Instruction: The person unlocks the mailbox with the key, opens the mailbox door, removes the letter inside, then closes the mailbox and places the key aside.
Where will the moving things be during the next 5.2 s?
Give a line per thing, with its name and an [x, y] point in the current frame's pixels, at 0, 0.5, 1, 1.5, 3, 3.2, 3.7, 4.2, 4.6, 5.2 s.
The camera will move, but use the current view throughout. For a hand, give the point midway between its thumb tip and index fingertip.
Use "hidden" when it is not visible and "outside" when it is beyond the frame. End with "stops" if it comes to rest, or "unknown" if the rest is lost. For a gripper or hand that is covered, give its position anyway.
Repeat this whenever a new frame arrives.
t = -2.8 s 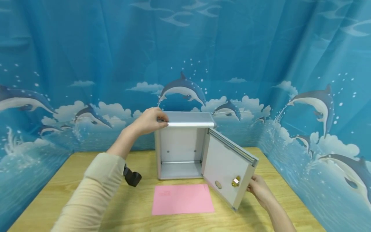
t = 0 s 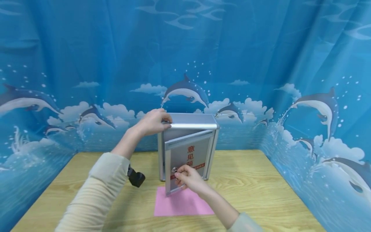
small key with black head: [176, 171] [172, 165] [172, 161] stops
right hand: [175, 174] [171, 167] [170, 164] [170, 162] [167, 162] [167, 162] [168, 163] [170, 163] [170, 163] [172, 165]

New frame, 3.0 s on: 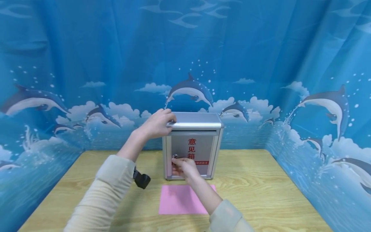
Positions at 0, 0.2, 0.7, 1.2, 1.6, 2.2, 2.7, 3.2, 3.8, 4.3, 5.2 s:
small key with black head: [176, 159] [175, 158] [176, 159] [176, 159] [176, 159] [175, 161] [177, 163] [179, 164] [195, 167] [208, 170] [222, 191]
right hand: [171, 161] [171, 161] [172, 162] [174, 162] [174, 162] [177, 164] [176, 163] [180, 166] [194, 169] [208, 173] [222, 192]

